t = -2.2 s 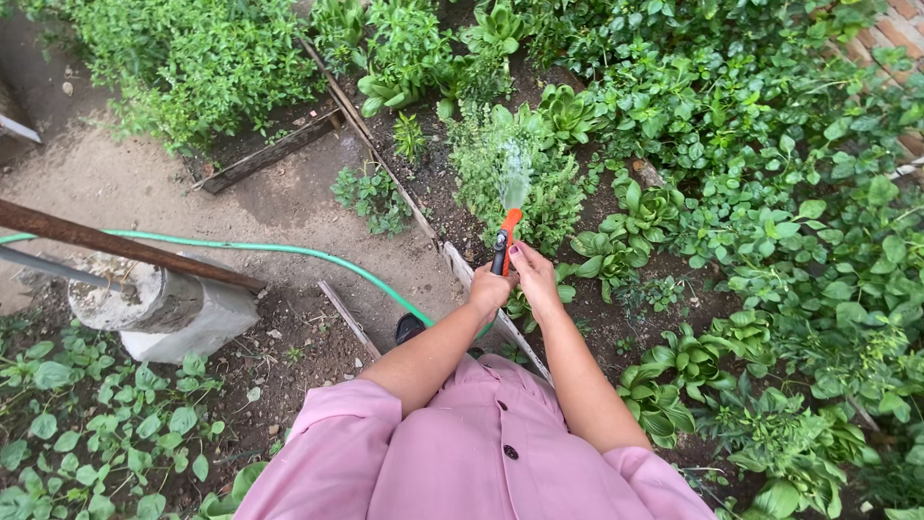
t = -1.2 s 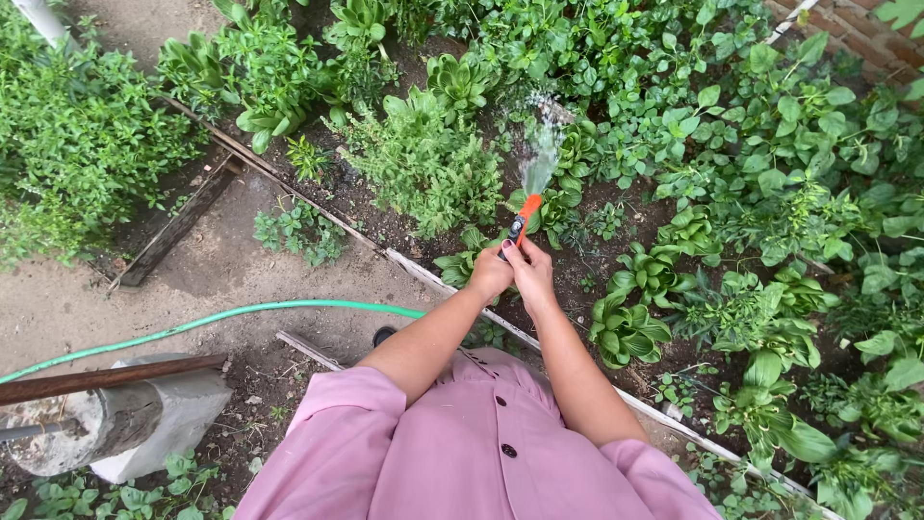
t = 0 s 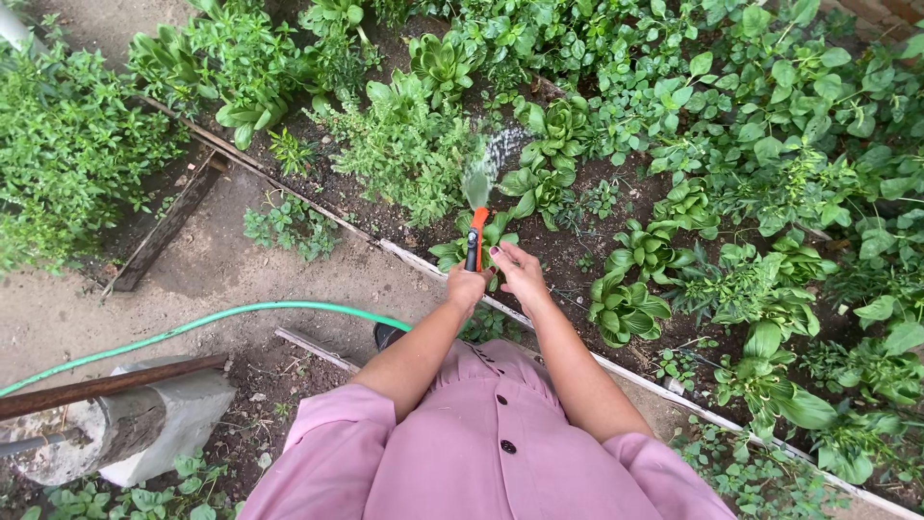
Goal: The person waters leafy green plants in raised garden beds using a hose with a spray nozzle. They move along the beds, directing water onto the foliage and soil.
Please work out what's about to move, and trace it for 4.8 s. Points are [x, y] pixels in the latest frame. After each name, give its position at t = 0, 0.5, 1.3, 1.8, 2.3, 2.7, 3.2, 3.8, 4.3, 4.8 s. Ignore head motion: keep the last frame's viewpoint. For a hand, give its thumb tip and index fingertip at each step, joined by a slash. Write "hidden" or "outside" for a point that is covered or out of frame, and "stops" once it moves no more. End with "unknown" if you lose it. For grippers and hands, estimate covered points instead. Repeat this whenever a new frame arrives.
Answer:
orange spray nozzle: [476, 238] [457, 232] [456, 239] [440, 209] [426, 214] [402, 247] [289, 304] [31, 456] outside outside
green garden hose: [289, 303] [289, 278] [284, 287] [283, 289] [273, 305] [247, 340] [167, 399] [244, 421] [228, 454] [170, 490]
left hand: [492, 270]/[484, 273] [481, 262]/[474, 264] [477, 267]/[471, 273] [465, 238]/[456, 242] [453, 240]/[445, 246] [426, 271]/[426, 273] [328, 315]/[336, 321] [108, 427]/[112, 433] outside outside
right hand: [494, 250]/[501, 243] [486, 241]/[493, 232] [490, 233]/[495, 225] [489, 228]/[495, 221] [467, 236]/[470, 225] [422, 266]/[421, 256] [330, 327]/[319, 317] [181, 430]/[188, 433] outside outside

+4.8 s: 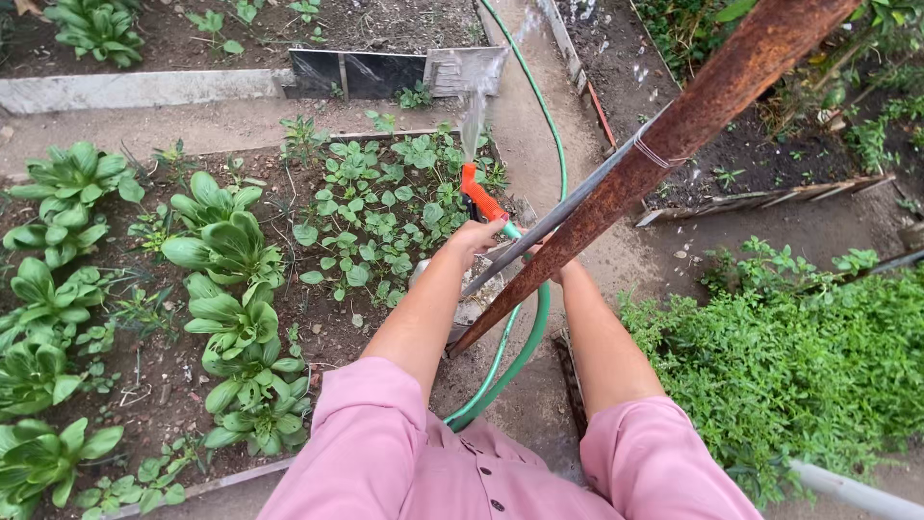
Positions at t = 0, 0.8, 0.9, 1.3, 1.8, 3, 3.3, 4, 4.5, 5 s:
orange spray nozzle: [481, 198] [382, 203] [355, 209] [291, 233] [246, 318] [337, 293] [365, 300] [335, 325] [437, 326] [414, 314]
green garden hose: [537, 325] [533, 235] [525, 224] [439, 236] [404, 295] [376, 422] [360, 429] outside [405, 458] [450, 457]
left hand: [505, 218]/[496, 230] [402, 192]/[418, 191] [373, 197]/[394, 193] [288, 239]/[308, 237] [253, 333]/[277, 324] [353, 314]/[363, 315] [373, 346]/[378, 329] [343, 365]/[358, 348] [435, 368]/[430, 364] [426, 365]/[429, 344]
right hand: [520, 244]/[514, 232] [550, 282]/[542, 275] [532, 277]/[530, 266] [512, 237]/[507, 217] [476, 237]/[483, 221] [346, 383]/[330, 367] [396, 372]/[370, 366] [462, 256]/[465, 244] [402, 405]/[401, 398] [541, 256]/[526, 264]

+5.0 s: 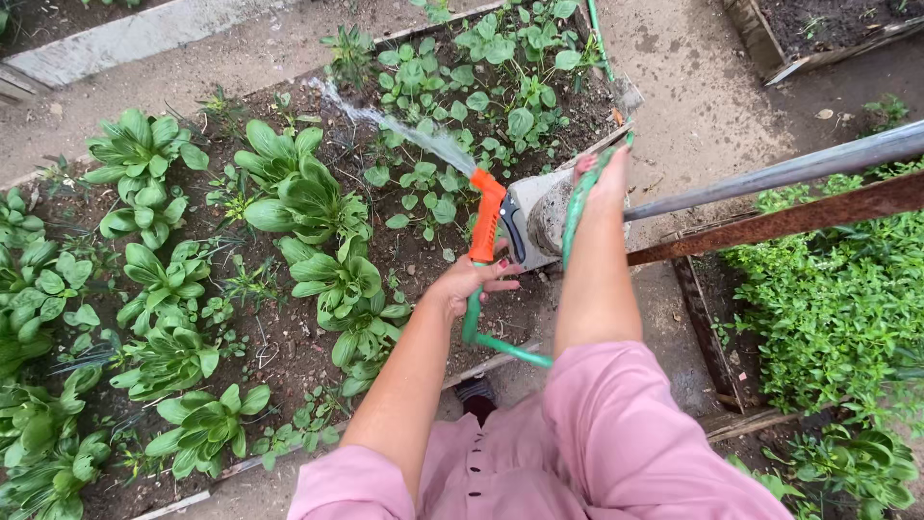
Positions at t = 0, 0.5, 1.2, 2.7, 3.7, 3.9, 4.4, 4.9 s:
orange spray nozzle: [488, 215] [442, 217] [409, 268] outside outside outside outside outside
green garden hose: [520, 354] [505, 284] [480, 357] outside outside outside outside outside
left hand: [502, 267]/[501, 246] [465, 257]/[467, 250] [430, 308]/[429, 298] outside outside outside outside outside
right hand: [623, 155]/[605, 164] [580, 150]/[583, 134] [507, 243]/[504, 239] outside outside outside outside outside

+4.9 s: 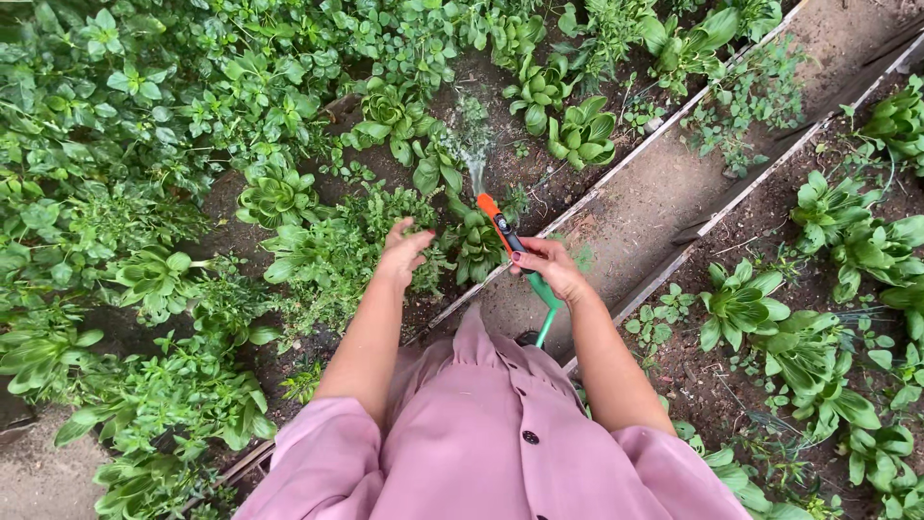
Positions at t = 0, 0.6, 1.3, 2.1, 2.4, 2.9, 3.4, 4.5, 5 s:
orange spray nozzle: [501, 227] [499, 191] [538, 210] [542, 248] [537, 266] [541, 317] [541, 326] [555, 343] [561, 350]
green garden hose: [550, 303] [525, 277] [520, 308] [505, 343] [489, 370] [503, 407] [500, 412] [504, 416] [506, 423]
left hand: [431, 236]/[410, 220] [400, 235]/[393, 230] [410, 240]/[408, 232] [418, 242]/[420, 229] [418, 246]/[422, 234] [429, 254]/[432, 242] [427, 257]/[431, 245] [426, 262]/[426, 252] [433, 260]/[435, 250]
right hand: [517, 258]/[510, 246] [507, 219]/[501, 211] [540, 235]/[534, 232] [538, 278]/[538, 270] [536, 292]/[532, 288] [533, 336]/[530, 337] [531, 345]/[527, 349] [539, 356]/[537, 359] [543, 362]/[542, 365]

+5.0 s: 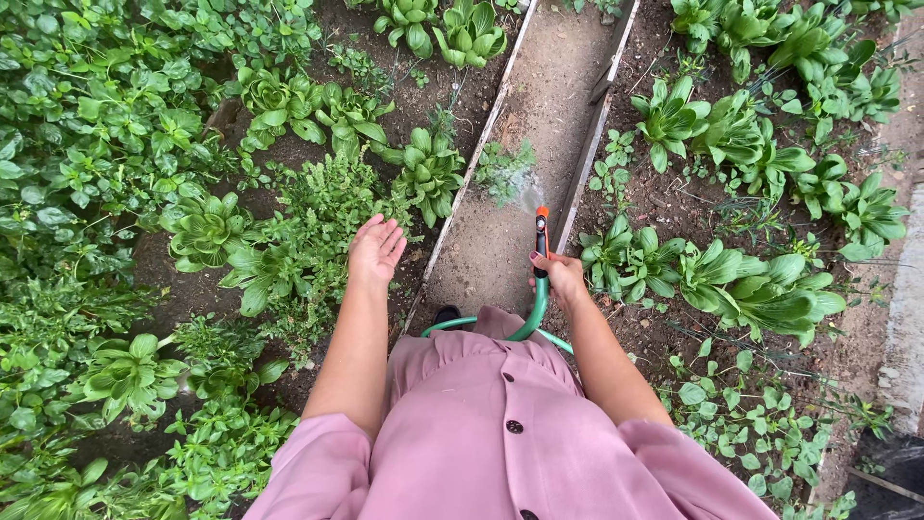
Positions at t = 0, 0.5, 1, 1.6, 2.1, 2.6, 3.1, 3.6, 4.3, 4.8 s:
orange spray nozzle: [541, 237] [539, 238] [542, 237] [495, 188] [457, 147] [417, 79] [417, 27] outside [711, 81] [833, 335]
green garden hose: [531, 325] [532, 325] [534, 321] [505, 292] [477, 246] [475, 165] [435, 89] [447, 107] [613, 148] [921, 470]
left hand: [385, 224]/[381, 215] [387, 229]/[384, 218] [389, 225]/[387, 215] [379, 213]/[373, 200] [378, 190]/[372, 178] [417, 156]/[405, 137] [445, 108]/[443, 106] [459, 84]/[458, 76] [610, 153]/[618, 155] [763, 320]/[750, 324]
right hand: [533, 256]/[532, 260] [531, 260]/[530, 262] [533, 258]/[532, 259] [489, 223]/[491, 218] [460, 186]/[461, 173] [435, 115]/[426, 96] [434, 42]/[415, 37] [428, 6]/[417, 6] [688, 102]/[684, 97] [822, 337]/[819, 321]

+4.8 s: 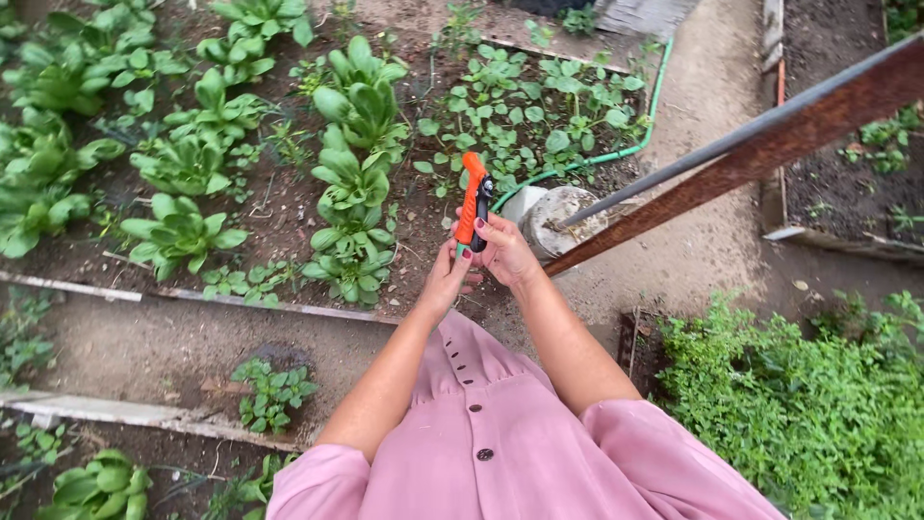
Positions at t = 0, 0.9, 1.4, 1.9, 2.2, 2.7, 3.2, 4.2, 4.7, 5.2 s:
orange spray nozzle: [472, 199] [706, 228] [645, 193] [624, 174] [562, 166] [403, 182] [173, 272] outside outside outside
green garden hose: [577, 165] [608, 194] [599, 219] [576, 236] [636, 148] [550, 165] [397, 303] [123, 412] [30, 419] outside
left hand: [463, 251]/[462, 241] [693, 279]/[673, 220] [665, 240]/[632, 212] [636, 220]/[607, 194] [578, 212]/[544, 189] [445, 221]/[397, 207] [256, 280]/[210, 295] outside outside outside
right hand: [479, 223]/[462, 212] [696, 253]/[682, 240] [656, 220]/[638, 208] [644, 189]/[610, 182] [588, 182]/[547, 181] [429, 205]/[403, 212] [215, 287]/[199, 292] outside outside outside

